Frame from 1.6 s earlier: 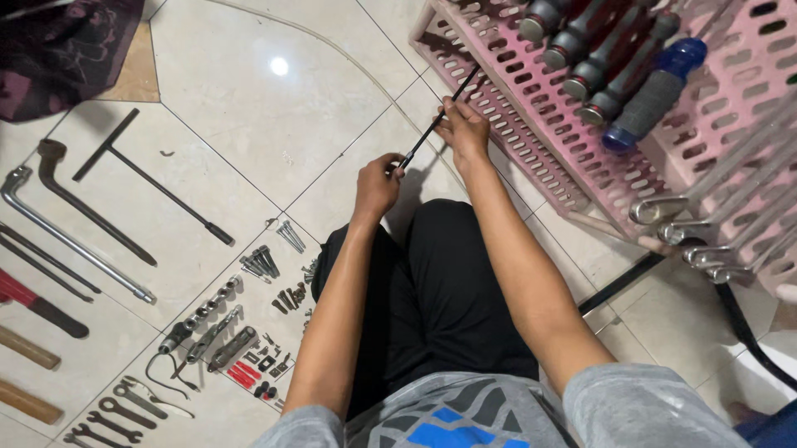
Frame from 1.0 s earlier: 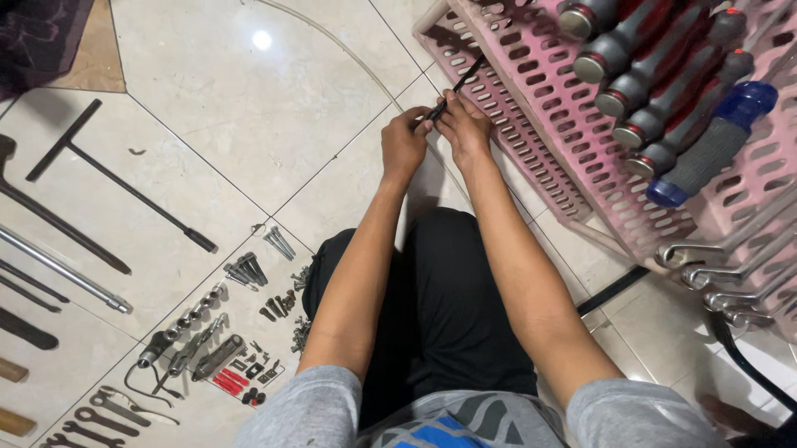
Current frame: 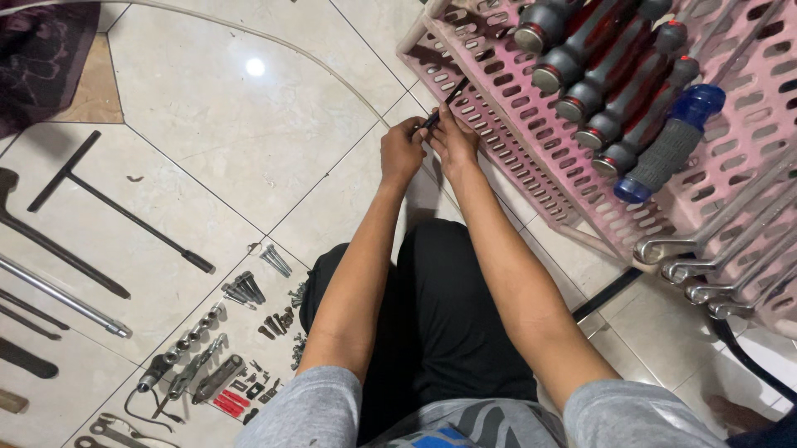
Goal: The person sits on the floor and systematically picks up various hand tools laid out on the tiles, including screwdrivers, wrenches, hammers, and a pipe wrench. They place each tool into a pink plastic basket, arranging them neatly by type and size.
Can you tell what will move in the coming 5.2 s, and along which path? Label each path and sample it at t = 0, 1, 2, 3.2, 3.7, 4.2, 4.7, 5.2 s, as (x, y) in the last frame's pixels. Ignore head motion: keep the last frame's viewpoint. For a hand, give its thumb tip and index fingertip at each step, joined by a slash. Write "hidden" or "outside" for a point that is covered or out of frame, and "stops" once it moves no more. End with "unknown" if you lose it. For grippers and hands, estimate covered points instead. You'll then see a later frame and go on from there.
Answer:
thin black T-handle socket wrench: (457, 90) (462, 72) stops
dark T-handle socket wrench: (130, 217) (130, 217) (153, 228) (384, 241) (463, 161) (492, 138) (494, 129) (501, 123)
left hand: (426, 128)/(426, 121) (274, 332)/(281, 317) (198, 287)/(193, 287) (363, 362)/(356, 342) (428, 258)/(424, 244) (474, 179)/(467, 168) (478, 171)/(473, 161) (479, 153)/(490, 137)
right hand: (445, 106)/(437, 110) (354, 292)/(349, 282) (169, 273)/(178, 260) (372, 306)/(361, 291) (455, 167)/(444, 161) (511, 113)/(505, 114) (504, 106)/(502, 113) (505, 97)/(500, 107)

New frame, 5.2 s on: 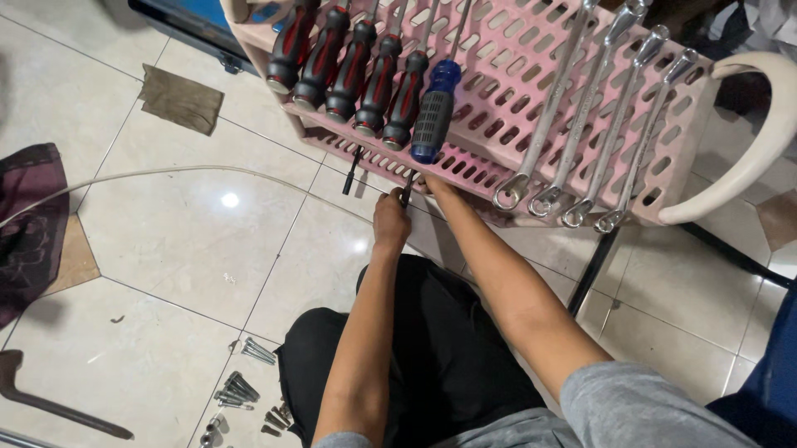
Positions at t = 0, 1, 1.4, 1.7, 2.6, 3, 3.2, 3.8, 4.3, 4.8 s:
dark T-handle socket wrench: (411, 179) (410, 189) (410, 189) (410, 189) (392, 171) (383, 165) (385, 168) (393, 171) (403, 162) (403, 162)
left hand: (398, 210)/(402, 195) (381, 268)/(377, 257) (352, 330)/(348, 317) (343, 237)/(337, 229) (349, 173)/(352, 179) (347, 170)/(349, 174) (347, 170)/(349, 174) (348, 170)/(352, 183) (284, 243)/(283, 239) (160, 436)/(158, 431)
right hand: (407, 159)/(410, 167) (390, 256)/(387, 251) (376, 303)/(373, 294) (404, 205)/(404, 205) (384, 186)/(382, 195) (374, 180)/(372, 190) (375, 182)/(373, 190) (383, 185)/(382, 192) (397, 226)/(400, 222) (278, 329)/(278, 321)

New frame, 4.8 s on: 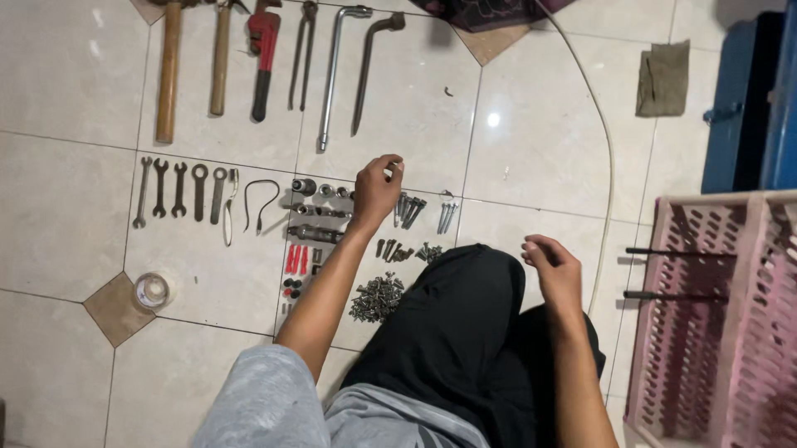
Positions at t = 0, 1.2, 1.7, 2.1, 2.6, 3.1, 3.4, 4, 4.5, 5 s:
dark bent lug wrench with pointed tip: (364, 72) (397, 56) (470, 152) (522, 240) (565, 327) (661, 348) (692, 358) (672, 348) (668, 348) (698, 351)
left hand: (402, 166)/(399, 159) (382, 110)/(377, 107) (429, 207)/(428, 195) (461, 296)/(461, 290) (492, 368)/(500, 345) (606, 369)/(608, 359) (651, 360)/(651, 357) (648, 352)/(657, 351) (655, 350)/(662, 350) (687, 363)/(700, 354)
right hand: (529, 246)/(528, 239) (382, 101)/(395, 92) (480, 149)/(472, 138) (530, 246)/(518, 228) (578, 329)/(565, 309) (671, 350)/(656, 332) (717, 363)/(706, 352) (683, 358)/(673, 354) (683, 349)/(674, 347) (696, 356)/(703, 355)

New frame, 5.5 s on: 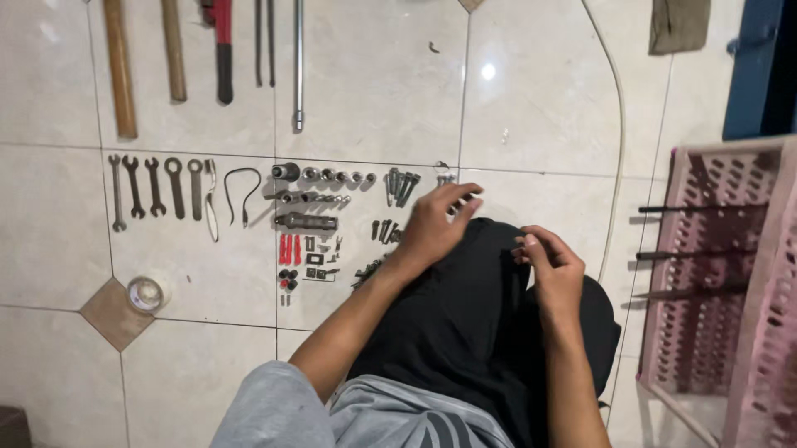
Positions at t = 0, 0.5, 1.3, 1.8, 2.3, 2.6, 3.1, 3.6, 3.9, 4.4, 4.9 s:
chrome L-shaped socket wrench: (299, 56) (299, 56) (313, 27) (393, 61) (530, 151) (592, 241) (709, 334) (677, 316) (664, 311) (667, 309) (672, 312)
left hand: (479, 200)/(479, 187) (320, 115)/(294, 94) (322, 105)/(313, 94) (382, 150)/(378, 133) (473, 234)/(470, 211) (515, 286)/(517, 268) (631, 351)/(652, 334) (648, 317)/(665, 314) (639, 316)/(644, 311) (638, 312)/(645, 304) (637, 315)/(649, 306)
right hand: (528, 236)/(523, 226) (386, 154)/(388, 150) (351, 110)/(357, 110) (387, 87)/(389, 74) (519, 175)/(509, 159) (587, 249)/(572, 232) (685, 322)/(674, 309) (679, 312)/(680, 303) (662, 310)/(655, 303) (675, 302)/(670, 305) (681, 308)/(670, 312)

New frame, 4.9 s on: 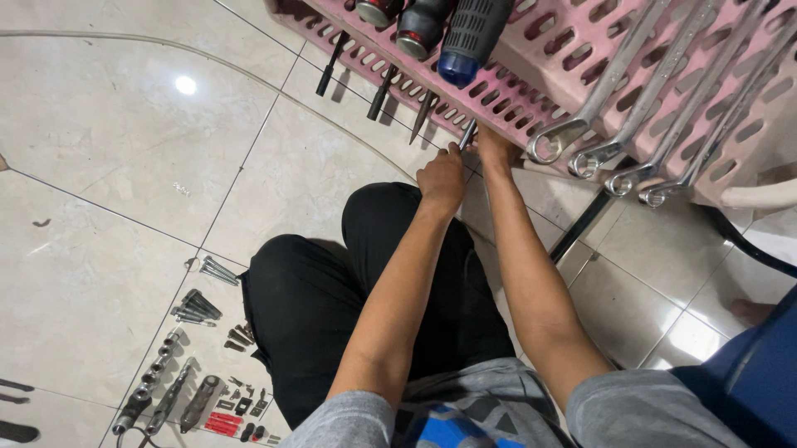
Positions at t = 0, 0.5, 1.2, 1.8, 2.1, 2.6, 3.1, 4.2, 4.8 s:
chrome L-shaped socket wrench: (468, 134) (452, 148) (452, 163) stops
long steel pincers: (15, 392) (15, 392) (15, 392) (15, 392) (15, 392) (15, 392) outside (12, 310) (218, 232)
left hand: (453, 172)/(451, 153) (456, 216)/(453, 184) (240, 366)/(248, 350) (89, 437)/(95, 424) (40, 406)/(23, 422) (26, 379)/(13, 395) (44, 377)/(9, 384) (56, 332)/(33, 323) (257, 307)/(222, 272)
right hand: (478, 111)/(483, 117) (459, 147)/(471, 138) (248, 364)/(237, 347) (104, 427)/(107, 412) (80, 392)/(86, 374) (34, 376)/(31, 352) outside/(5, 364) (48, 318)/(48, 319) (248, 284)/(238, 273)

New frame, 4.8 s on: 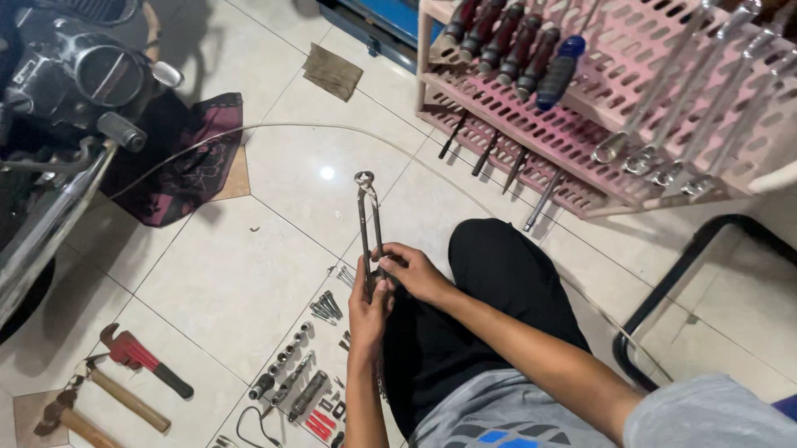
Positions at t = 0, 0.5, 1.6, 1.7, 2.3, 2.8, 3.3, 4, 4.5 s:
long steel pincers: (370, 224) (457, 228) (450, 103) (447, 102) (452, 93) (442, 90) (442, 90) (442, 90) hidden
red pipe wrench with black grip: (144, 358) (144, 358) (144, 358) (144, 358) (144, 358) (144, 358) (144, 358) (144, 358) (174, 372)
left hand: (384, 281)/(364, 255) (457, 284)/(449, 257) (449, 112)/(437, 99) (448, 109)/(436, 97) (446, 114)/(433, 108) (429, 255)/(428, 244) (389, 318)/(384, 305) (210, 388)/(194, 394) (200, 392)/(193, 401)
right hand: (380, 264)/(373, 257) (460, 244)/(448, 238) (475, 92)/(474, 93) (474, 95)/(474, 96) (470, 85)/(477, 87) (435, 249)/(432, 245) (395, 312)/(392, 306) (268, 351)/(269, 344) (246, 352)/(251, 343)

